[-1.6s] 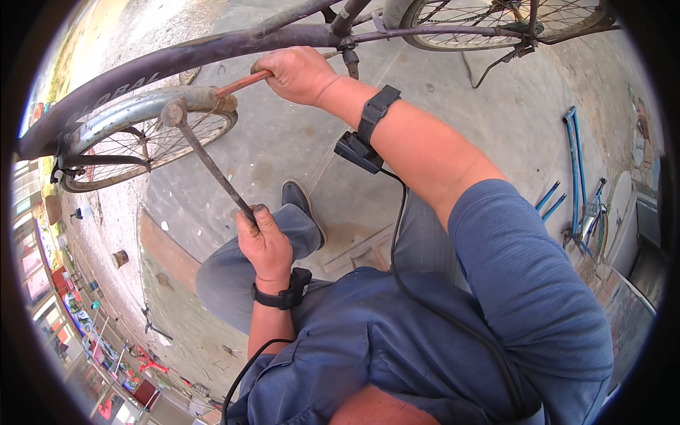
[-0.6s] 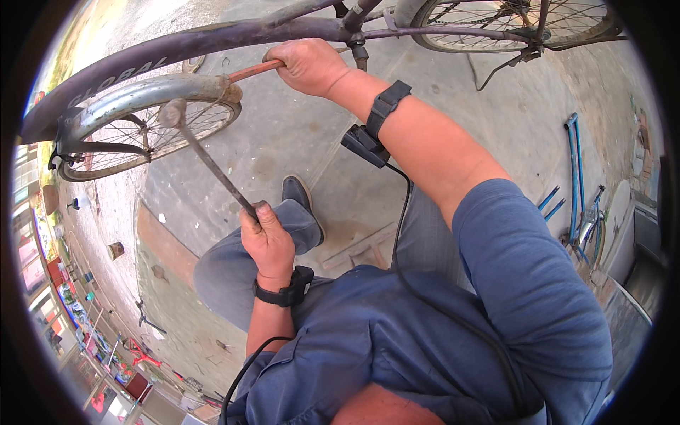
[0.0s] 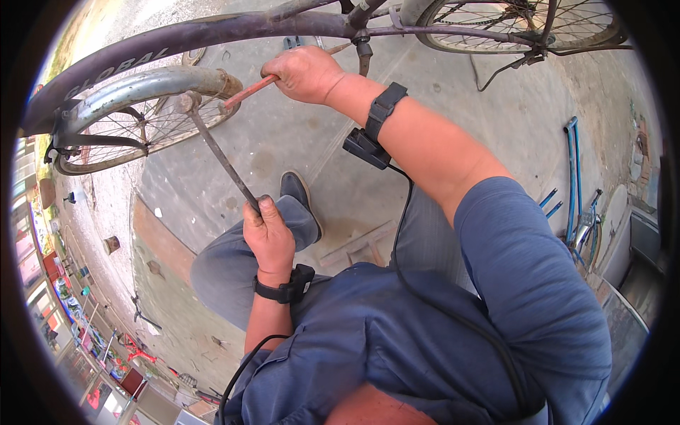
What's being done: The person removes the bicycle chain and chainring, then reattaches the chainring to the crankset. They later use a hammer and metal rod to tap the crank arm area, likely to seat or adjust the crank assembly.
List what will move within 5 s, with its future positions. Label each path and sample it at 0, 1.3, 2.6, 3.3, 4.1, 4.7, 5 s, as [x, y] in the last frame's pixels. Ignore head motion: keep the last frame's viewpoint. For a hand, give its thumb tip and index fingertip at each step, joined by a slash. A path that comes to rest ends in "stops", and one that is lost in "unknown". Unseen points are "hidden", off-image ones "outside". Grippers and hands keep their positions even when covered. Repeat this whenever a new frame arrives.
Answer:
metal-handled hammer: [221, 155] [247, 165] [253, 175] [255, 177] [252, 173] [251, 183] [245, 187]
red metal rod: [278, 75] [282, 74] [284, 78] [288, 73] [285, 78] [294, 80] [295, 81]
left hand: [263, 197]/[270, 207] [274, 206]/[282, 217] [283, 209]/[291, 224] [287, 212]/[294, 224] [278, 198]/[286, 213] [277, 201]/[287, 215] [277, 206]/[290, 220]
right hand: [275, 79]/[272, 79] [280, 75]/[276, 79] [283, 79]/[282, 80] [286, 75]/[286, 76] [281, 80]/[279, 80] [291, 81]/[288, 83] [290, 82]/[291, 82]

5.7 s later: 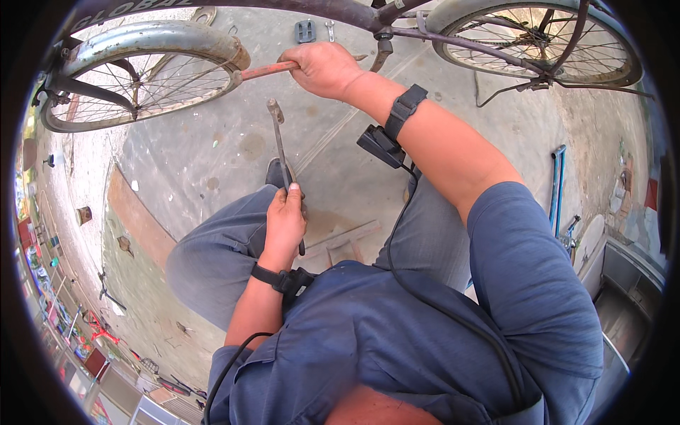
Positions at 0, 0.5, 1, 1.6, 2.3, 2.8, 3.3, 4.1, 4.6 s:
metal-handled hammer: [283, 159] [328, 171] [319, 165] [310, 151] [540, 153] [555, 119] [551, 90] [555, 99] [557, 105]
red metal rod: [302, 64] [438, 44] [464, 66] [445, 61] [436, 59] [441, 56] [427, 51] stops
left hand: [297, 186]/[301, 201] [333, 190]/[325, 199] [327, 185]/[321, 197] [315, 184]/[310, 193] [507, 149]/[523, 140] [537, 96]/[547, 105] [546, 53]/[553, 77] [579, 73]/[579, 84] [556, 74]/[555, 86]
right hand: [294, 68]/[285, 67] [425, 27]/[427, 40] [475, 59]/[461, 60] [453, 55]/[444, 56] [427, 46]/[421, 49] [427, 42]/[417, 45] stops

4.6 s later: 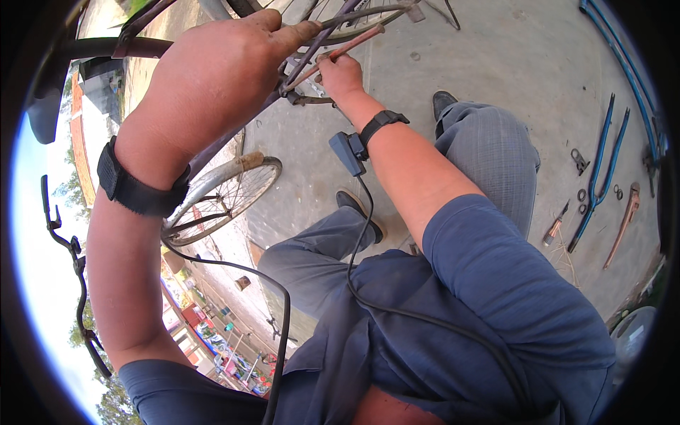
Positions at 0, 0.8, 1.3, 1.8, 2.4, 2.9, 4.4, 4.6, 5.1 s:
metal-handled hammer: [340, 19] [300, 25] [224, 42] [223, 62] [224, 100] [228, 123] [209, 173] [211, 173] [235, 162]
red metal rod: [333, 55] [322, 57] [316, 56] [313, 56] [292, 65] [288, 70] [269, 72] stops
left hand: [258, 52]/[302, 26] [215, 71]/[279, 31] [180, 110]/[213, 54] [180, 134]/[203, 82] [180, 183]/[196, 136] [190, 203]/[195, 163] [236, 226]/[211, 203] [243, 223]/[216, 204] [261, 217]/[235, 194]
right hand: [318, 57]/[320, 65] [307, 60]/[312, 68] [301, 62]/[308, 67] [296, 64]/[305, 67] [280, 80]/[289, 76] [279, 83]/[289, 79] [263, 87]/[277, 77] stops

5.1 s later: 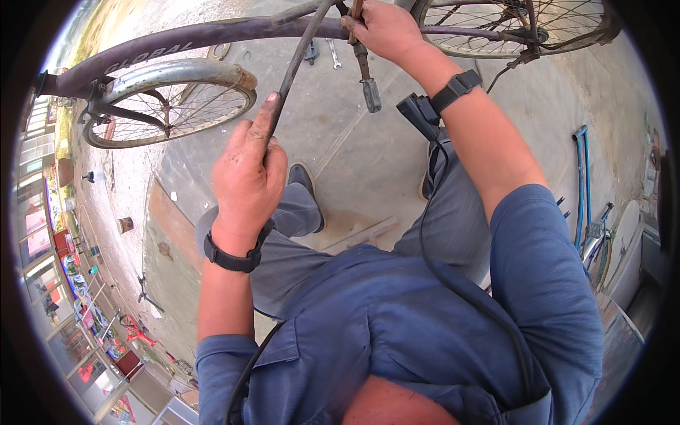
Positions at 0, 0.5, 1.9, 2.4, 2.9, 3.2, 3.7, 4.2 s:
metal-handled hammer: [297, 57] [291, 68] [266, 101] [286, 94] [273, 96] [276, 97] stops
red metal rod: [356, 13] [352, 16] [346, 20] [346, 23] [342, 23] [345, 24] [345, 29] [337, 28]
left hand: [264, 144]/[272, 93] [268, 144]/[268, 97] [266, 161]/[255, 124] [276, 167]/[270, 127] [263, 168]/[258, 128] [266, 169]/[259, 133] [275, 170]/[266, 132] [267, 169]/[262, 133]
right hand: [346, 21]/[357, 19] [346, 22]/[355, 20] [341, 20]/[350, 18] [337, 24]/[351, 20] [332, 27]/[347, 22] [337, 30]/[351, 25] [338, 22]/[351, 20] [327, 27]/[336, 20]

